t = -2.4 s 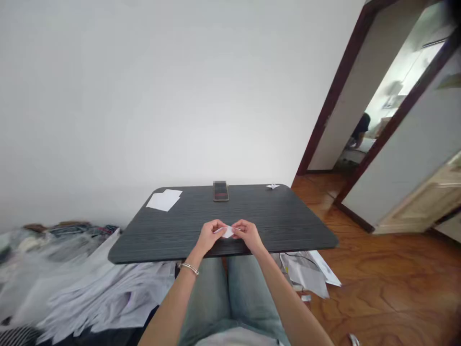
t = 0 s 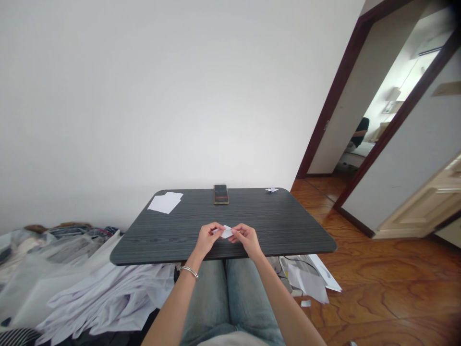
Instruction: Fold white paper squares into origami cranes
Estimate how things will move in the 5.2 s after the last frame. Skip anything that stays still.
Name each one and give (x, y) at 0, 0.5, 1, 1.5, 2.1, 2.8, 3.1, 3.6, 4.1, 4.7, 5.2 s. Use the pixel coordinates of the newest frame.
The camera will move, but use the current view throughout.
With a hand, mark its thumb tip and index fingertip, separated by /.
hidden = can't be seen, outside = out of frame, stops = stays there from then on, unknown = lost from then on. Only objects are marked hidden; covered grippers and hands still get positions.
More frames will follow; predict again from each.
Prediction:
partly folded white origami paper: (227, 232) (227, 232) (227, 231) (228, 232) (229, 233) (236, 242) (235, 243) (232, 243) (233, 244) (233, 242) (233, 239)
left hand: (225, 230)/(226, 231) (224, 231)/(226, 232) (224, 231)/(225, 232) (225, 231)/(226, 232) (226, 232)/(226, 233) (233, 240)/(236, 244) (231, 240)/(236, 244) (236, 238)/(231, 239) (237, 239)/(230, 241) (234, 237)/(228, 240) (231, 234)/(226, 237)
right hand: (232, 230)/(232, 232) (231, 229)/(232, 231) (233, 231)/(231, 230) (234, 230)/(234, 230) (239, 230)/(234, 231) (243, 239)/(242, 247) (241, 242)/(241, 247) (238, 243)/(236, 245) (239, 243)/(236, 243) (242, 238)/(240, 248) (249, 230)/(242, 243)

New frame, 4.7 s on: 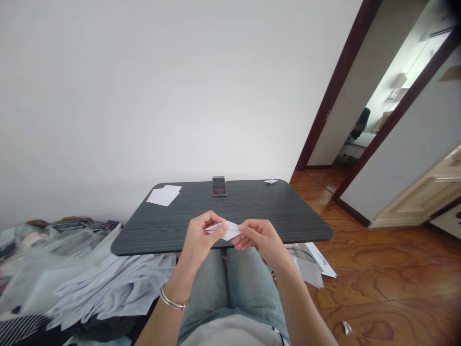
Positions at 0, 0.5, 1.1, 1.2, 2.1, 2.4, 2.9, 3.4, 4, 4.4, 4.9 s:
left hand: (231, 225)/(225, 228) (227, 222)/(222, 225) (229, 227)/(224, 230) (228, 226)/(224, 230) (232, 229)/(234, 231) stops
right hand: (238, 226)/(237, 236) (245, 218)/(239, 231) (245, 221)/(244, 226) (246, 224)/(247, 220) (246, 226)/(246, 229) (247, 226)/(246, 229) (245, 227)/(247, 229) (249, 225)/(248, 229) (245, 224)/(244, 232) (247, 225)/(244, 233) (252, 221)/(243, 232)

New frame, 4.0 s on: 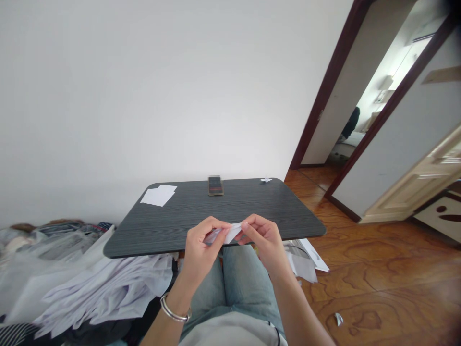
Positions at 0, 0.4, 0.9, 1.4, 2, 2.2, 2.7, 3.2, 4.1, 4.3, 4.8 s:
left hand: (228, 229)/(231, 232) (227, 229)/(231, 231) (227, 228)/(230, 231) (228, 229)/(231, 231) (228, 230)/(232, 233) (230, 229)/(232, 228) (233, 229)/(230, 223) (233, 230)/(230, 222) (228, 226)/(224, 217) stops

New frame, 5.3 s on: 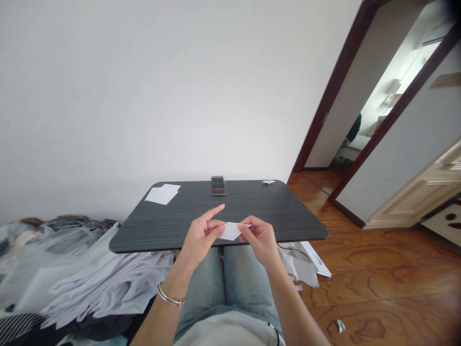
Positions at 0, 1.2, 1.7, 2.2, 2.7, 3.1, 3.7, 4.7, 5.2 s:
left hand: (229, 227)/(224, 206) (230, 224)/(223, 206) (231, 224)/(225, 212) (232, 226)/(230, 223) (228, 225)/(229, 221) (230, 226)/(228, 230) (230, 224)/(228, 231) (224, 228)/(226, 218) (224, 225)/(227, 215)

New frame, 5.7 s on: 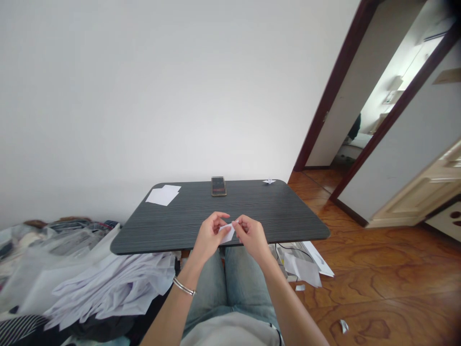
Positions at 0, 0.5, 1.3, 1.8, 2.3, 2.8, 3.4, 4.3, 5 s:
partly folded white origami paper: (228, 232) (231, 226) (226, 222) (228, 222) (228, 219) (226, 218) stops
left hand: (233, 226)/(230, 219) (231, 229)/(228, 214) (230, 231)/(227, 227) (230, 230)/(227, 231) (228, 227)/(224, 220) (225, 222)/(224, 225) (226, 226)/(224, 221) (224, 226)/(223, 222) (222, 222)/(222, 226)

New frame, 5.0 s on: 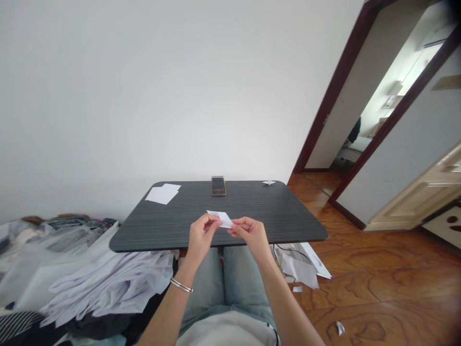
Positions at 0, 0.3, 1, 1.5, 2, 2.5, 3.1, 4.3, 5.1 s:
partly folded white origami paper: (223, 219) (223, 218) (224, 218) (225, 218) (226, 219) (225, 219) (226, 218) (226, 227) (230, 226)
left hand: (221, 221)/(221, 225) (220, 220)/(219, 226) (221, 222)/(219, 226) (225, 224)/(222, 223) (223, 226)/(221, 225) (224, 223)/(222, 227) (224, 221)/(221, 224) (221, 222)/(219, 212) (231, 226)/(223, 210)
right hand: (231, 225)/(230, 223) (237, 218)/(232, 224) (234, 223)/(233, 227) (232, 225)/(233, 225) (234, 227)/(235, 227) (232, 227)/(234, 228) (234, 226)/(236, 223) (240, 225)/(237, 229) (234, 224)/(233, 226)

